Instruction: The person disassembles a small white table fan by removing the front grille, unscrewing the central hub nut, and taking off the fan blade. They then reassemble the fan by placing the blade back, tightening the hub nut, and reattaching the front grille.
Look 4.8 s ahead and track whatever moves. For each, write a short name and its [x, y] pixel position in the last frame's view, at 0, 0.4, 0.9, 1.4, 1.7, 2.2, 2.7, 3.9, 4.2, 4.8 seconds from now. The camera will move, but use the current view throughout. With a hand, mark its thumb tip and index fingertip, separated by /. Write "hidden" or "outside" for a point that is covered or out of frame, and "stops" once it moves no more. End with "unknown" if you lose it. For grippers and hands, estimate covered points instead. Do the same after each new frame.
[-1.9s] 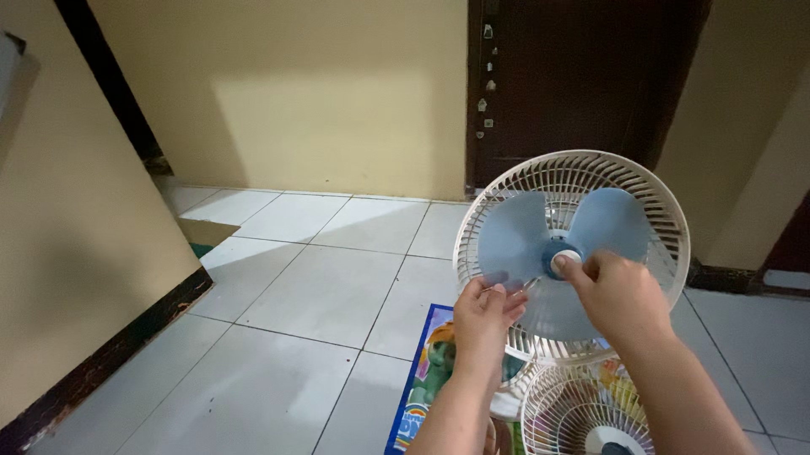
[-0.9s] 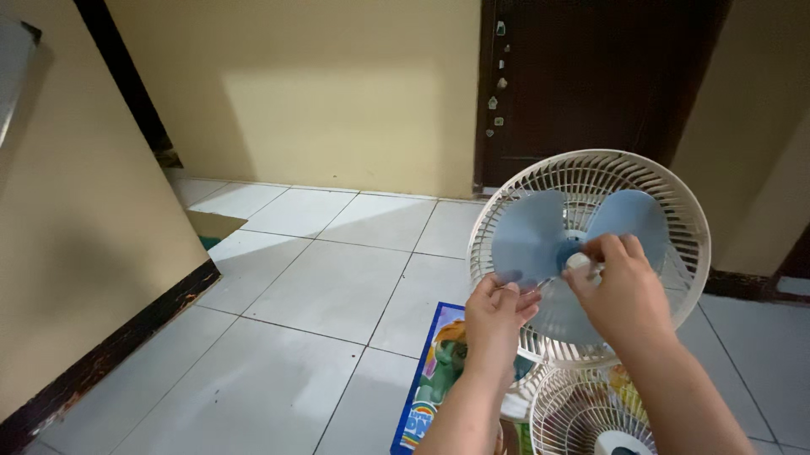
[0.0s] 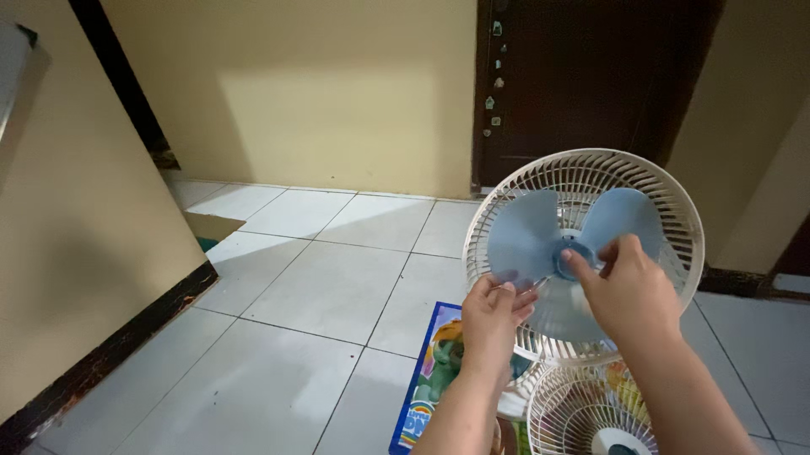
white plastic hub nut: hidden hidden hidden hidden hidden hidden hidden [677, 307] [638, 316] [617, 321]
left hand: [508, 283]/[518, 276] [508, 284]/[517, 277] [509, 283]/[517, 278] [510, 288]/[520, 281] [523, 295]/[535, 293] [575, 401]/[579, 412] [574, 443]/[565, 442] [524, 284]/[543, 279] [539, 295]/[558, 291] [550, 300]/[571, 298]
right hand: [567, 258]/[607, 265] [560, 277]/[594, 267] [563, 278]/[590, 269] [584, 287]/[600, 279] [601, 329]/[609, 331] outside outside [710, 323]/[692, 288] [663, 332]/[654, 300] [636, 335]/[634, 305]

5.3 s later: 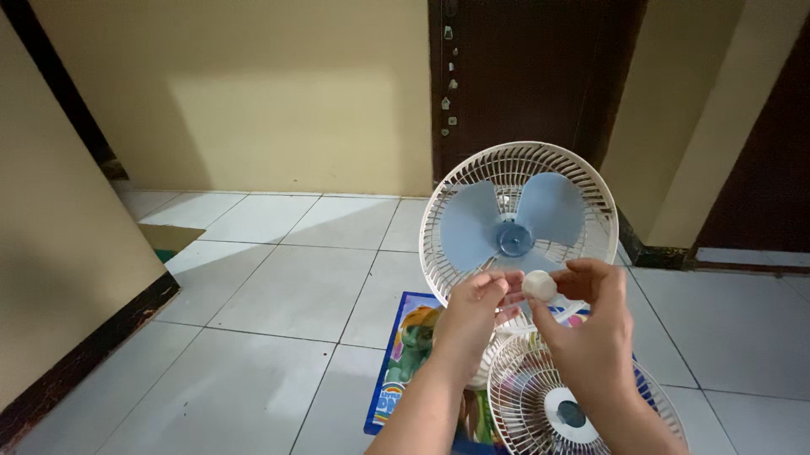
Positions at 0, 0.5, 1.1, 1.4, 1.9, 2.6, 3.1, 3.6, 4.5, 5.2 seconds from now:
white plastic hub nut: [539, 287] [546, 286] [543, 333] [538, 397] [543, 434] hidden hidden hidden hidden hidden
left hand: [500, 281]/[520, 279] [504, 284]/[522, 281] [517, 321]/[531, 328] [515, 330]/[523, 338] [479, 290]/[479, 286] [462, 257]/[461, 259] [460, 253]/[460, 258] [459, 261]/[463, 262] [452, 251]/[461, 252] [454, 258]/[460, 258]
right hand: [532, 301]/[573, 267] [536, 303]/[575, 267] [561, 324]/[551, 326] [540, 396]/[539, 396] [531, 420]/[535, 416] [574, 278]/[582, 272] [579, 235]/[580, 229] [573, 242]/[590, 226] [578, 246]/[576, 245] [576, 243]/[581, 227]

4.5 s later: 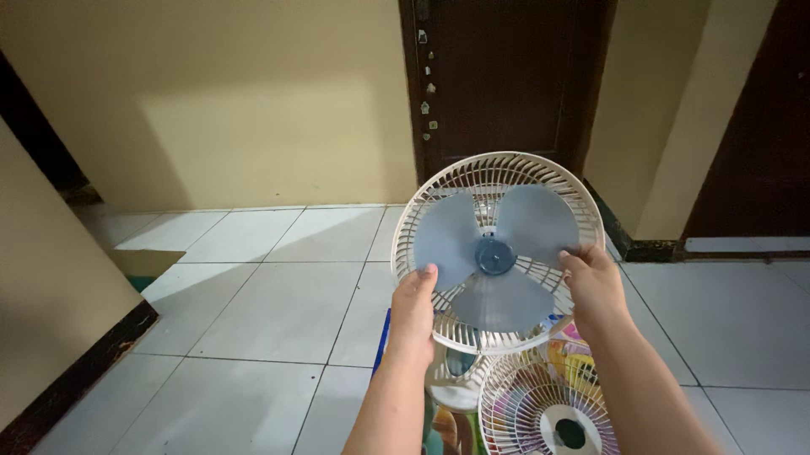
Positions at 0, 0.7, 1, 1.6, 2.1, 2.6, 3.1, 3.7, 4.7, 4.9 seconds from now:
blue three-blade fan propeller: [495, 257] [494, 260] [496, 263] [497, 262] [508, 268] [506, 259] [512, 241] [504, 237] [497, 234] [495, 236]
left hand: [431, 267]/[441, 266] [433, 275]/[440, 273] [435, 274]/[445, 272] [426, 270]/[439, 269] [437, 272]/[448, 269] [430, 261]/[443, 262] [419, 240]/[440, 243] [404, 232]/[433, 235] [394, 228]/[427, 233] [393, 231]/[425, 232]
right hand: [562, 254]/[560, 252] [559, 251]/[564, 233] [563, 253]/[564, 243] [572, 255]/[569, 249] [577, 252]/[569, 247] [582, 249]/[580, 251] [604, 228]/[606, 229] [598, 226]/[595, 222] [594, 233]/[589, 228] [588, 230]/[585, 227]

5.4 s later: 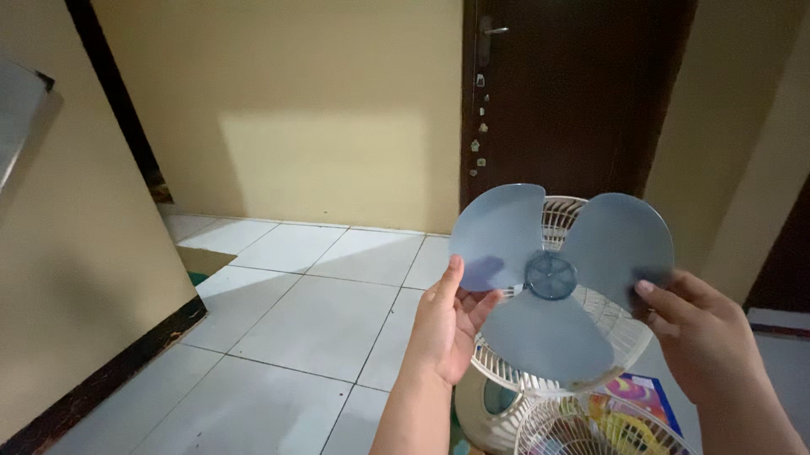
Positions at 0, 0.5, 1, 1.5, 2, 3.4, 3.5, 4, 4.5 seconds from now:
blue three-blade fan propeller: [549, 276] [545, 278] [568, 299] [649, 398] outside outside stops
left hand: [453, 258]/[482, 264] [456, 259]/[475, 262] [466, 270]/[486, 270] [478, 292]/[491, 287] [483, 306]/[496, 301] [477, 300]/[492, 295] [477, 299]/[491, 295] [486, 298]/[498, 293] [491, 299]/[502, 294]
right hand: [651, 283]/[643, 274] [640, 291]/[635, 284] [670, 312]/[662, 311] [752, 400]/[756, 396] outside outside/[727, 451] [691, 454]/[724, 438] [661, 371]/[669, 356] [607, 336]/[609, 325]

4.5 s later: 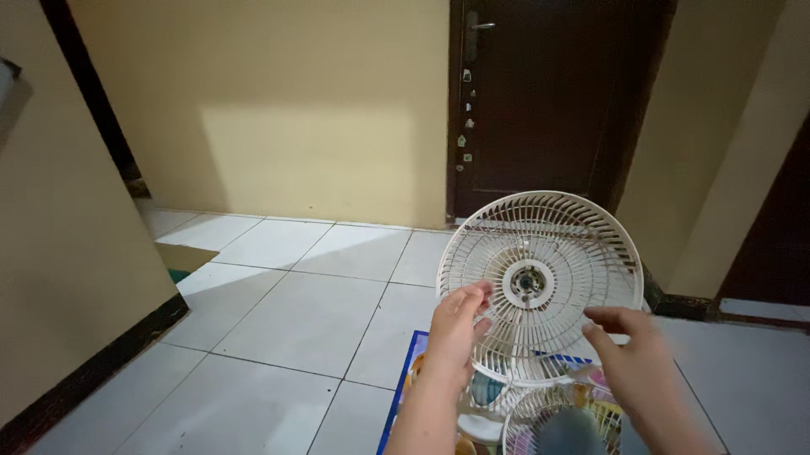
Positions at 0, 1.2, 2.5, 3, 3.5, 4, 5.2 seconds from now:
blue three-blade fan propeller: [585, 436] [585, 436] [585, 436] [585, 436] [585, 436] [654, 452] outside
left hand: [479, 292]/[489, 288] [497, 300]/[513, 297] [499, 304]/[516, 304] [506, 309]/[523, 309] [541, 346]/[554, 348] [555, 426]/[551, 432] [581, 434]/[573, 414]
right hand: [588, 326]/[590, 316] [581, 343]/[579, 331] [584, 346]/[579, 334] [585, 347]/[578, 334] [584, 360]/[578, 354] [572, 453]/outside [628, 412]/[632, 418]

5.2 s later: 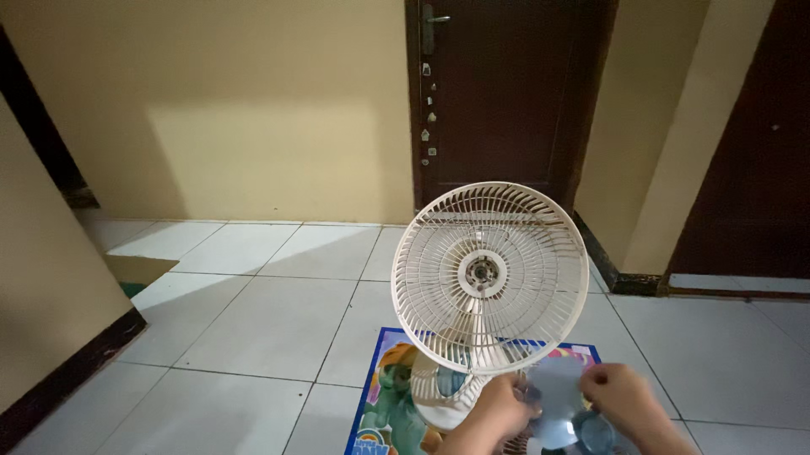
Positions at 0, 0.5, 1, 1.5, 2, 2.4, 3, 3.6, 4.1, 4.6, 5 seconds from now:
blue three-blade fan propeller: [591, 431] [560, 338] [491, 276] [500, 284] [505, 282] [503, 274] [488, 290] [483, 291] [481, 290] [481, 290] [485, 283]
left hand: [538, 412]/[531, 393] [489, 334]/[489, 321] [422, 299]/[421, 287] [426, 301]/[426, 289] [431, 300]/[432, 288] [431, 295]/[431, 283] [426, 306]/[424, 296] [422, 307]/[414, 296] [421, 307]/[408, 290] [416, 304]/[412, 295] [419, 298]/[413, 287]
right hand: [581, 386]/[585, 392] [588, 327]/[585, 319] [574, 323]/[600, 296] [558, 325]/[569, 305] [565, 326]/[565, 319] [563, 322]/[562, 315] [543, 333]/[543, 326] [539, 335]/[536, 330] [536, 332]/[535, 325] [539, 331]/[537, 324] [544, 327]/[542, 319]

